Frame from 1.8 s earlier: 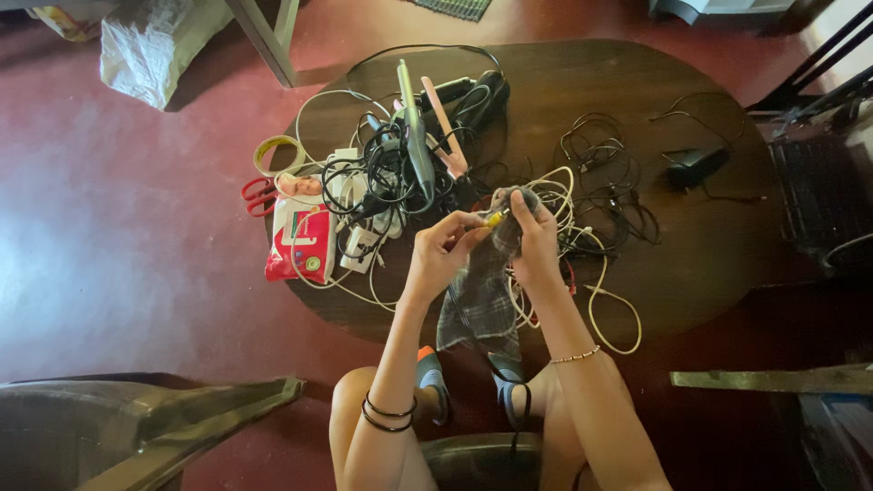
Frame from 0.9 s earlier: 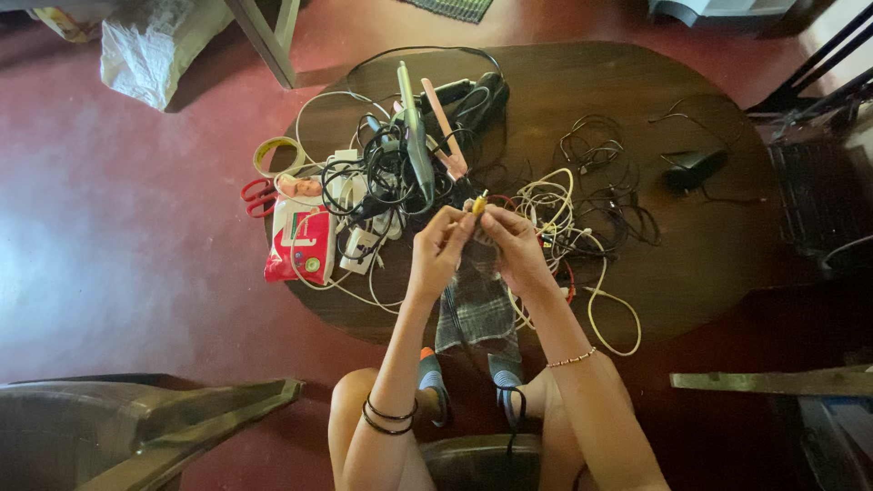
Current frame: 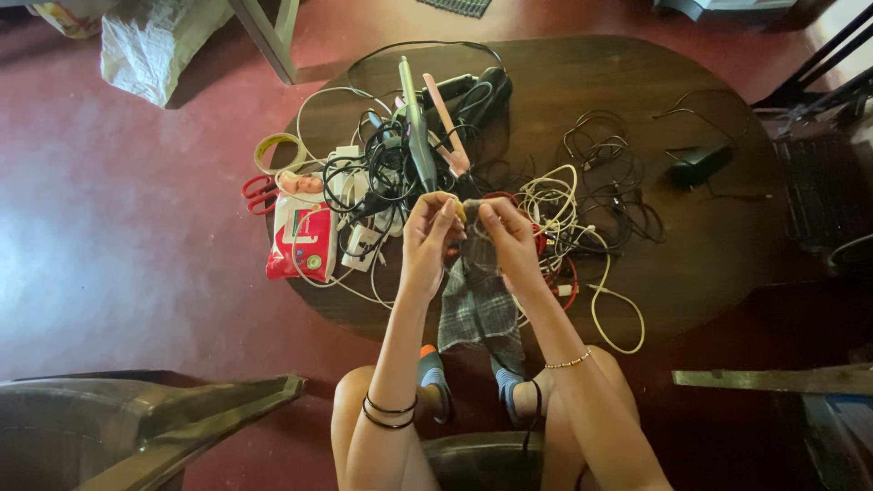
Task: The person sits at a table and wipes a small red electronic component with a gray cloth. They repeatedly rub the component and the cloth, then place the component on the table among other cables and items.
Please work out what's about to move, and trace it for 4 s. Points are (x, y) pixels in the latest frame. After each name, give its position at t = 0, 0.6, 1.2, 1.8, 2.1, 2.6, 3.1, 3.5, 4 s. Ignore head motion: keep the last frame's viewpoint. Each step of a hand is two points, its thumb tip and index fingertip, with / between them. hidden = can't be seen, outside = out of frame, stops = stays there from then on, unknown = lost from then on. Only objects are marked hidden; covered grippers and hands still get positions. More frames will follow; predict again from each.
black RCA cable with colored plugs: (460, 225) (460, 240) (467, 233) (473, 245) (470, 234) stops
left hand: (448, 204)/(454, 201) (442, 205)/(462, 192) (455, 211)/(469, 203) (458, 220)/(468, 214) (456, 214)/(471, 208) (450, 212)/(461, 198) (457, 213)/(464, 205) stops
right hand: (484, 208)/(472, 210) (459, 234)/(474, 217) (468, 226)/(479, 217) (470, 237)/(476, 223) (473, 233)/(479, 221) (472, 228)/(481, 220) (465, 230)/(474, 222) (465, 232)/(471, 221) (474, 228)/(470, 218)

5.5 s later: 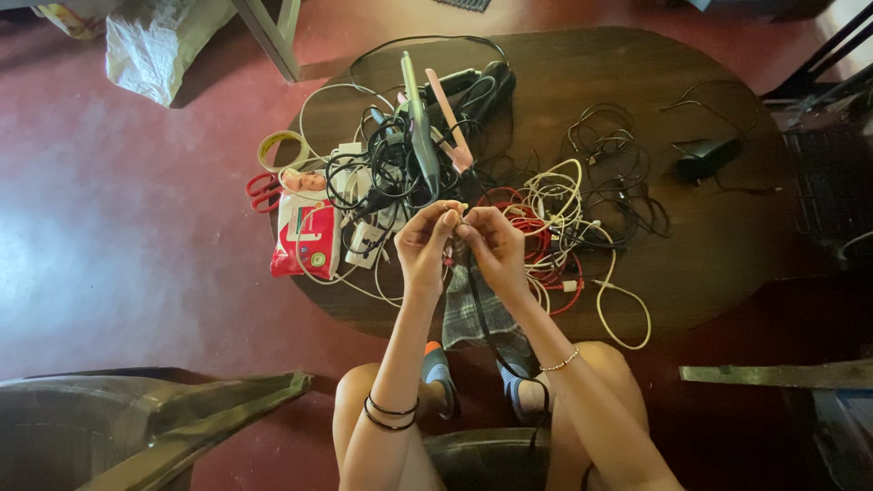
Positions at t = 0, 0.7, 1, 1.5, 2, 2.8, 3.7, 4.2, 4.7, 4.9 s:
black RCA cable with colored plugs: (464, 245) (460, 242) (459, 234) (456, 231) (458, 233) (464, 245) (461, 239) (457, 231) stops

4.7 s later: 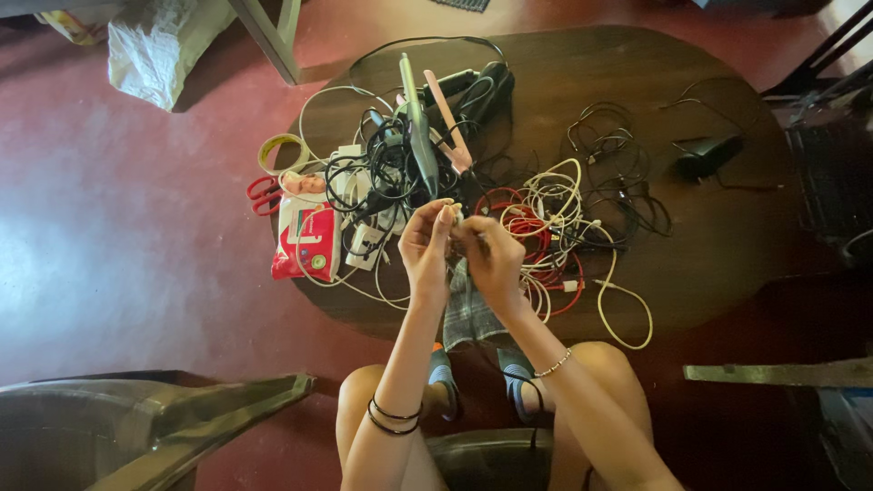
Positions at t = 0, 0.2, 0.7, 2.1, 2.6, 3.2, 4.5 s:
black RCA cable with colored plugs: (456, 229) (456, 233) (446, 226) (439, 239) (448, 218) (443, 221) (435, 219)
left hand: (445, 212)/(449, 202) (444, 210)/(446, 199) (424, 204)/(423, 194) (399, 190)/(408, 179) (459, 224)/(469, 215) (440, 206)/(462, 211) (443, 214)/(440, 218)
right hand: (463, 227)/(467, 220) (461, 223)/(459, 221) (453, 236)/(447, 243) (451, 247)/(457, 243) (465, 237)/(476, 236) (453, 240)/(470, 241) (454, 242)/(448, 254)

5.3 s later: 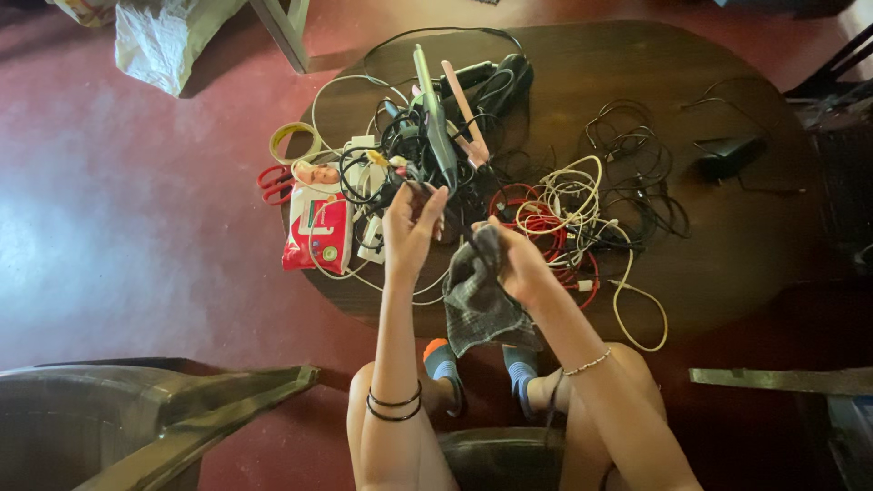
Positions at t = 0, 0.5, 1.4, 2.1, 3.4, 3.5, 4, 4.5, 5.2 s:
gray plaid cloth: (483, 293) (482, 299) (481, 303) (478, 296) (467, 293) (468, 294) (466, 297) (485, 328) (486, 316)
black RCA cable with colored plugs: (454, 218) (456, 231) (449, 224) (447, 224) (478, 243) (485, 251) (482, 250) (465, 238) (483, 235)
left hand: (441, 192)/(438, 201) (451, 195)/(444, 205) (443, 193)/(437, 203) (409, 188)/(406, 194) (475, 227)/(480, 209) (466, 219)/(475, 209) (458, 213)/(478, 217) (405, 191)/(425, 186) (477, 209)/(494, 223)
right hand: (496, 217)/(479, 229) (472, 244)/(463, 224) (464, 246)/(454, 244) (475, 232)/(467, 247) (480, 237)/(478, 221) (479, 239)/(472, 223) (480, 238)/(473, 239) (491, 274)/(483, 283) (486, 243)/(477, 243)

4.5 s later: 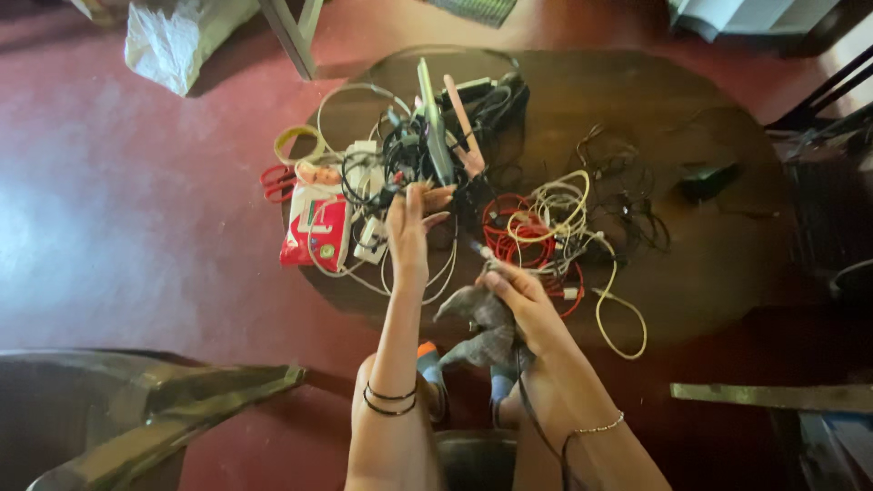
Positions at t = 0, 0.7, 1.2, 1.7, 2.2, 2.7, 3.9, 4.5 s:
gray plaid cloth: (483, 327) (484, 316) (481, 319) (494, 318) (508, 324) (499, 327) (493, 329) (490, 329)
black RCA cable with colored plugs: (467, 239) (484, 237) (482, 243) (488, 243) (521, 243) (503, 268) (501, 252) (503, 256)
left hand: (410, 191)/(430, 187) (480, 210)/(495, 225) (477, 207)/(490, 225) (457, 193)/(472, 209) (536, 254)/(539, 246) (501, 239)/(512, 254) (506, 254)/(510, 263) (506, 244)/(514, 246)
right hand: (491, 275)/(482, 283) (487, 245)/(477, 245) (488, 246)/(476, 245) (517, 273)/(506, 277) (526, 264)/(517, 248) (506, 278)/(499, 279) (510, 273)/(513, 274) (504, 271)/(496, 268)

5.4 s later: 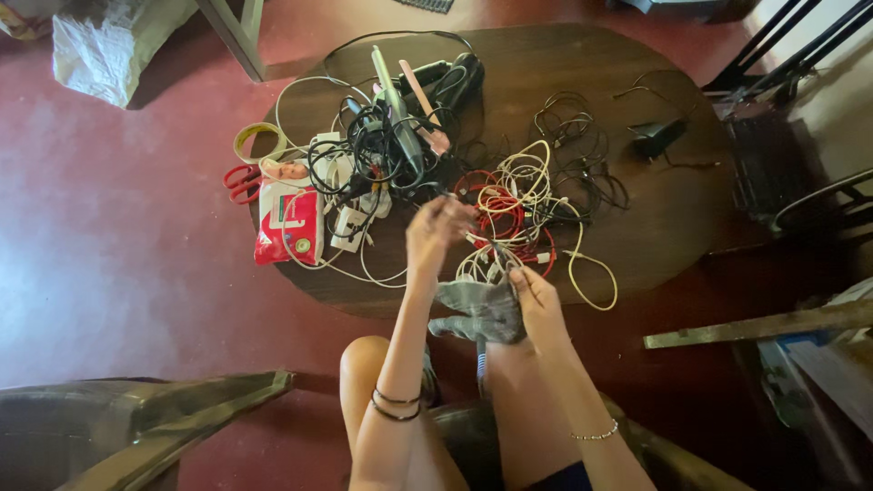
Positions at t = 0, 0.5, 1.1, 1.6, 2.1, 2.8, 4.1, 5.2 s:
gray plaid cloth: (483, 310) (480, 309) (483, 307) (500, 327) (495, 320) (491, 311) (499, 325) (498, 328)
black RCA cable with colored plugs: (491, 245) (479, 245) (477, 244) (459, 231) (499, 237) (481, 240) (463, 239) (445, 286)
left hand: (451, 203)/(458, 201) (456, 213)/(474, 224) (449, 209)/(466, 216) (387, 198)/(406, 195) (506, 236)/(509, 237) (460, 211)/(470, 217) (426, 204)/(442, 208) (513, 300)/(515, 287)
right hand: (514, 273)/(500, 276) (501, 262)/(495, 276) (501, 263)/(498, 268) (536, 281)/(527, 289) (521, 264)/(520, 268) (507, 264)/(499, 270) (523, 283)/(524, 300) (500, 276)/(505, 273)

